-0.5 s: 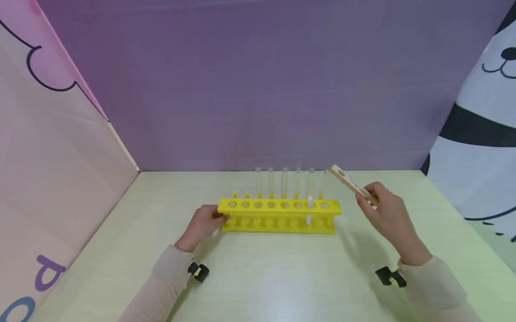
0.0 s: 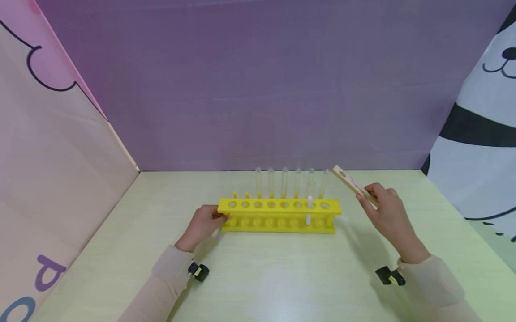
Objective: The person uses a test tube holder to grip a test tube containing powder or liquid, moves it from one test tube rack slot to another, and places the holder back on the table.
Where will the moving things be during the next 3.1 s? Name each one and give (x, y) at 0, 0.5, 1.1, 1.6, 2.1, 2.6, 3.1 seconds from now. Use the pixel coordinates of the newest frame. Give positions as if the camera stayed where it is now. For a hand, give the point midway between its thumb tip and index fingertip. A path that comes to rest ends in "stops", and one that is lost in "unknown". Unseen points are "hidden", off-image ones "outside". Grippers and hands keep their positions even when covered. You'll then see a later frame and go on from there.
wooden test tube holder: (355, 187) (355, 188) (350, 195) (349, 204) (349, 213) (345, 219) (343, 220)
right hand: (362, 195) (362, 196) (357, 203) (356, 212) (352, 220) (349, 223) (346, 225)

